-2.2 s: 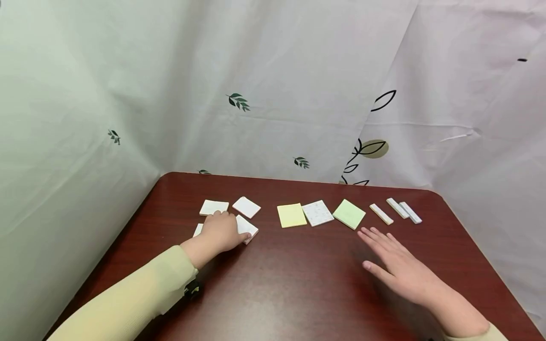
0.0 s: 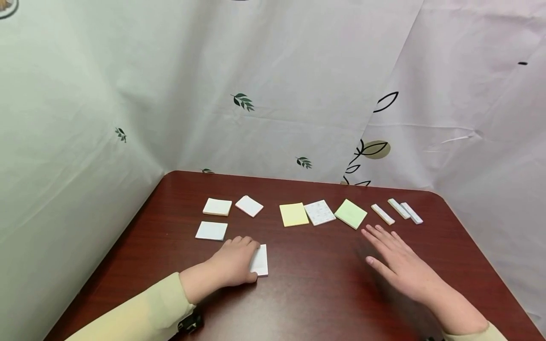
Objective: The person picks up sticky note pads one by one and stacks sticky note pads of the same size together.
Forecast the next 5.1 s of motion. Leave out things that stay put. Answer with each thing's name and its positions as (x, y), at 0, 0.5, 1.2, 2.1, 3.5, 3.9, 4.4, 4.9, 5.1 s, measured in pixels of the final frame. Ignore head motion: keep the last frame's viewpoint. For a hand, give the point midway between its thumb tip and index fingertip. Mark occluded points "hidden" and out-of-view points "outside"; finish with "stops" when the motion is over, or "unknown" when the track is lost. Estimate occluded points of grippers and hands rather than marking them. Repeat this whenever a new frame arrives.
left hand: (252, 264) (253, 267) (259, 256) (261, 259) (241, 252) (248, 258) (242, 260) (246, 256) (252, 263)

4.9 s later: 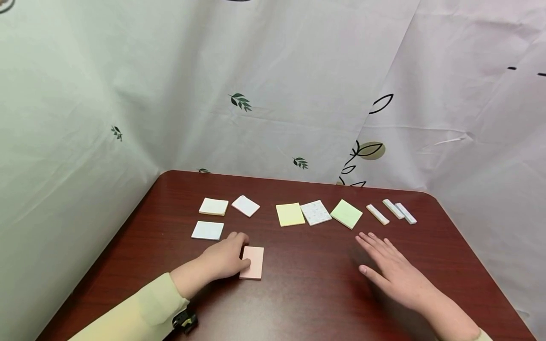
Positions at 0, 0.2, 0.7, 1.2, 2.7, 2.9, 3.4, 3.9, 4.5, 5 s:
left hand: (243, 256) (248, 263) (249, 265) (252, 264) (230, 243) (230, 245) unknown
right hand: (357, 255) (357, 255) (358, 254) (357, 254) (341, 247) (322, 250) (275, 259) (260, 259) stops

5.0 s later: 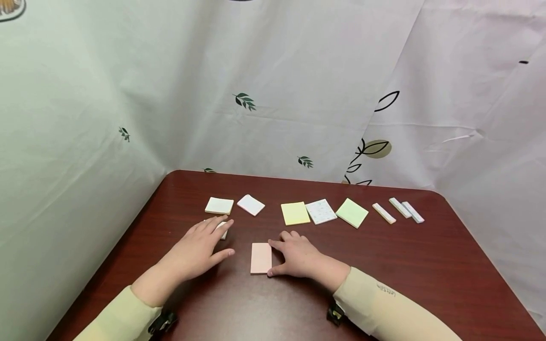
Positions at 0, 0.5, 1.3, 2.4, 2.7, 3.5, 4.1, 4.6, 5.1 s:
blue rectangular sticky note pad: (216, 229) (216, 229) (215, 228) (209, 238) (209, 240) (209, 254) (225, 258) stops
left hand: (227, 237) (217, 232) (213, 229) (208, 233) (206, 235) (199, 250) (213, 255) stops

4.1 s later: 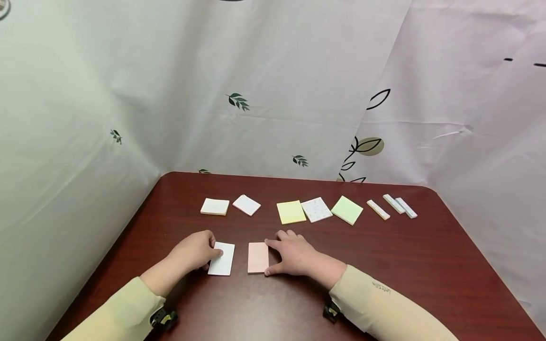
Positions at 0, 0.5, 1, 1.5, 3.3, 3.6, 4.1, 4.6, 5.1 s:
left hand: (209, 256) (211, 255) (211, 253) (219, 251) (213, 251) (213, 251) (217, 247) (222, 249) (221, 249)

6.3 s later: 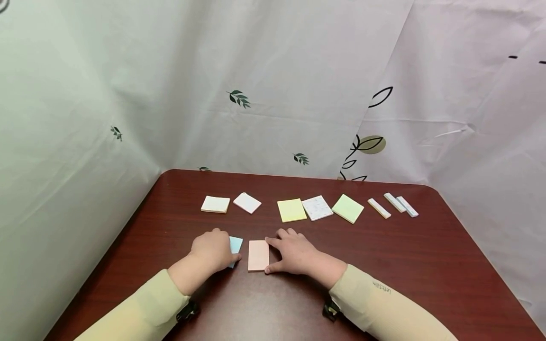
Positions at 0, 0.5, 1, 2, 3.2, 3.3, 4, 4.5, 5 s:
blue rectangular sticky note pad: (230, 251) (230, 247) (230, 245) (228, 242) (255, 253) stops
left hand: (226, 255) (224, 252) (224, 248) (219, 235) (245, 249) (245, 249) (245, 250) (248, 249) (249, 248)

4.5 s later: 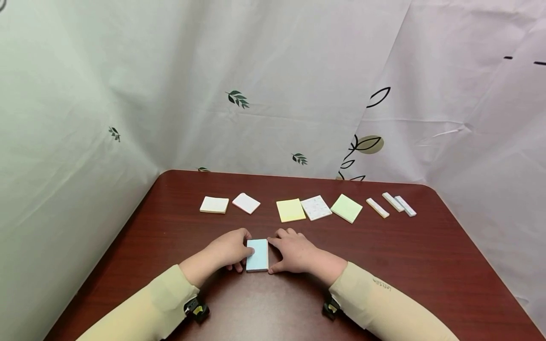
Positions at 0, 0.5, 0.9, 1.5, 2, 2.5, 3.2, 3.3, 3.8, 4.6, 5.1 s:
left hand: (247, 250) (249, 249) (248, 248) (247, 248) (247, 248) (240, 243) (234, 233) (234, 233) (241, 226) (249, 204) (247, 203)

